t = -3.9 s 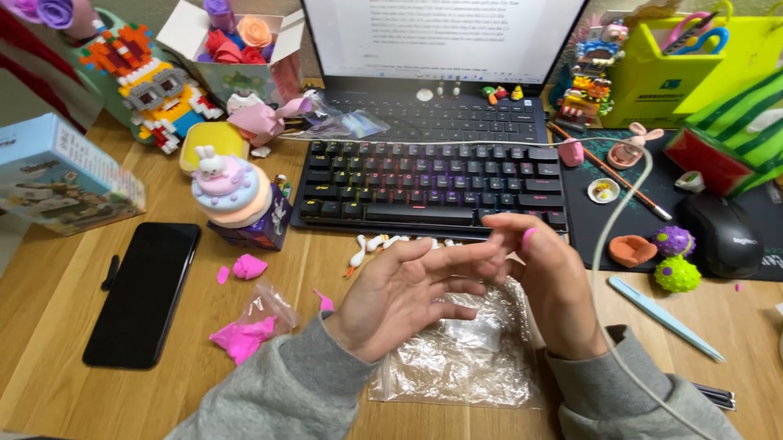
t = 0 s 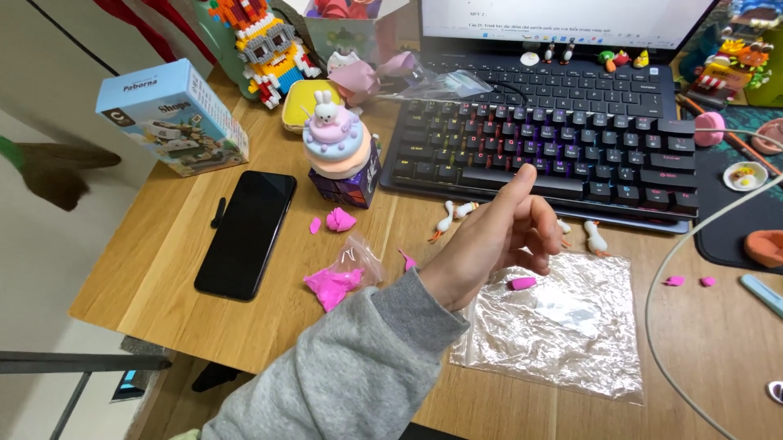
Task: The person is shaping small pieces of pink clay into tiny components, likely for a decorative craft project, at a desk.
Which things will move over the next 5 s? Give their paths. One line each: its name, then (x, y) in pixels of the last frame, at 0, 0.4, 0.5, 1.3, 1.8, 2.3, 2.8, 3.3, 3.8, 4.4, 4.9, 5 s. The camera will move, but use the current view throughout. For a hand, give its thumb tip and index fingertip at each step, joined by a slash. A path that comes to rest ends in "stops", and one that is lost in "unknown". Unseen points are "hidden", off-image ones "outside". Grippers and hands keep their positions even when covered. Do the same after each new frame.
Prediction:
small flattened pink clay piece: hidden hidden outside (578, 238) (584, 237) (588, 238) (584, 245) (574, 234) (579, 242) (582, 242) (572, 250) (571, 254)
left hand: (528, 168)/(547, 241) (524, 178)/(542, 238) (523, 181)/(538, 237) (548, 207)/(575, 212) (587, 250)/(593, 230) (581, 247)/(587, 238) (589, 255)/(592, 241) (574, 237)/(579, 234) (581, 248)/(584, 248) (589, 249)/(591, 253) (587, 261)/(587, 255) (590, 266)/(590, 249)

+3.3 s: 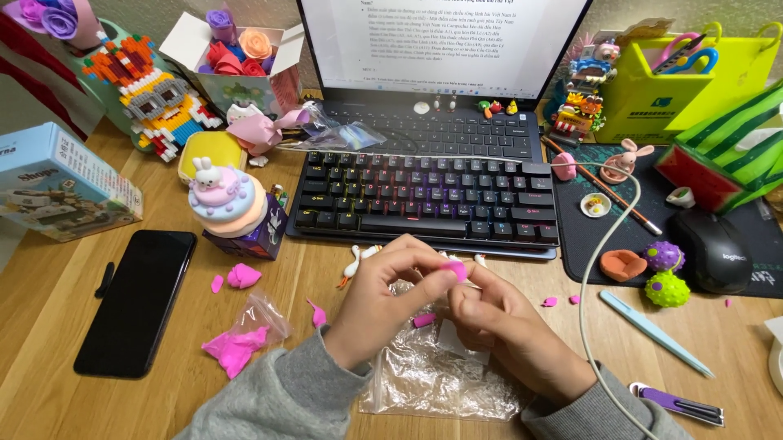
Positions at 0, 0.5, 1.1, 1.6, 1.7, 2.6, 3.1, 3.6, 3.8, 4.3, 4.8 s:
small flattened pink clay piece: (455, 270) (465, 275) (465, 276) (458, 284) (458, 288) (460, 274) (452, 270) (438, 256) (432, 247) (433, 234) (446, 251)
left hand: (452, 275)/(459, 270) (462, 283)/(468, 281) (467, 284)/(472, 286) (466, 296)/(469, 288) (468, 300)/(471, 283) (456, 290)/(460, 287) (447, 276)/(454, 258) (438, 257)/(446, 261) (432, 247)/(442, 264) (431, 242)/(440, 249) (442, 260)/(452, 251)
right hand: (461, 300)/(442, 286) (471, 280)/(458, 267) (481, 278)/(454, 262) (468, 284)/(460, 279) (471, 284)/(463, 280) (471, 279)/(462, 275) (470, 282)/(456, 269) (481, 269)/(460, 261) (484, 267)/(465, 260) (575, 381)/(564, 370) unknown

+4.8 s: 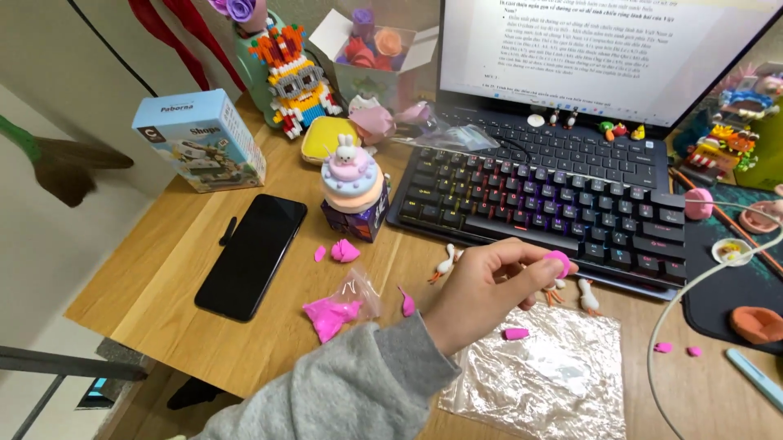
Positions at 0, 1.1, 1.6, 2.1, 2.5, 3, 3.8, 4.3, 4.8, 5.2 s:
small flattened pink clay piece: (557, 263) (561, 278) (567, 282) (566, 283) (569, 282) (568, 280) (571, 277) (580, 277) (576, 279) (573, 281)
left hand: (554, 270)/(560, 264) (561, 280)/(567, 290) (565, 287)/(570, 299) (571, 291)/(568, 287) (575, 298)/(565, 290) (570, 285)/(567, 292) (569, 282)/(567, 276) (573, 285)/(574, 280) (572, 285)/(573, 281) (569, 291)/(569, 287)

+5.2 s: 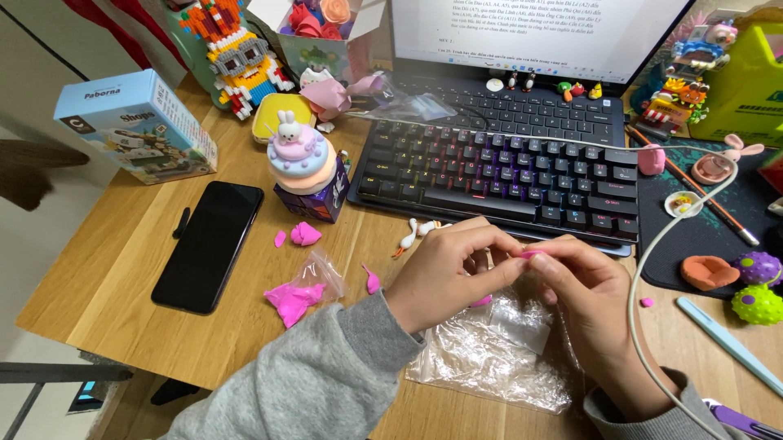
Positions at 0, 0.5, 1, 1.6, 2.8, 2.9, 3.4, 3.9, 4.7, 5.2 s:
left hand: (523, 265)/(524, 260) (522, 267)/(530, 259) (527, 268)/(523, 276) (524, 263)/(524, 265) (530, 278)/(525, 275) (529, 275)/(528, 271) (526, 271)/(524, 274) (523, 264)/(525, 266) (523, 262)/(526, 254) (526, 262)/(524, 259)
right hand: (539, 260)/(531, 250) (539, 260)/(528, 248) (535, 261)/(523, 250) (530, 268)/(516, 238) (529, 261)/(523, 257) (532, 258)/(525, 255) (527, 264)/(519, 249) (526, 262)/(521, 246) (533, 257)/(526, 245) (538, 255)/(527, 243)

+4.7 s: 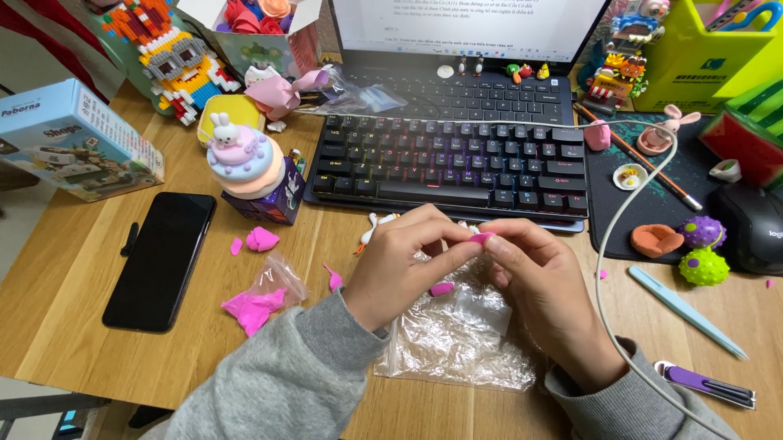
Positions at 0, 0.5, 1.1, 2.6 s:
small flattened pink clay piece: (482, 238) (478, 238) (475, 236) (245, 208)
left hand: (474, 247)/(477, 239) (476, 247)/(475, 245) (475, 247)/(475, 243) (236, 217)/(241, 210)
right hand: (488, 241)/(481, 229) (491, 238)/(482, 227) (485, 239)/(477, 231) (240, 209)/(250, 207)

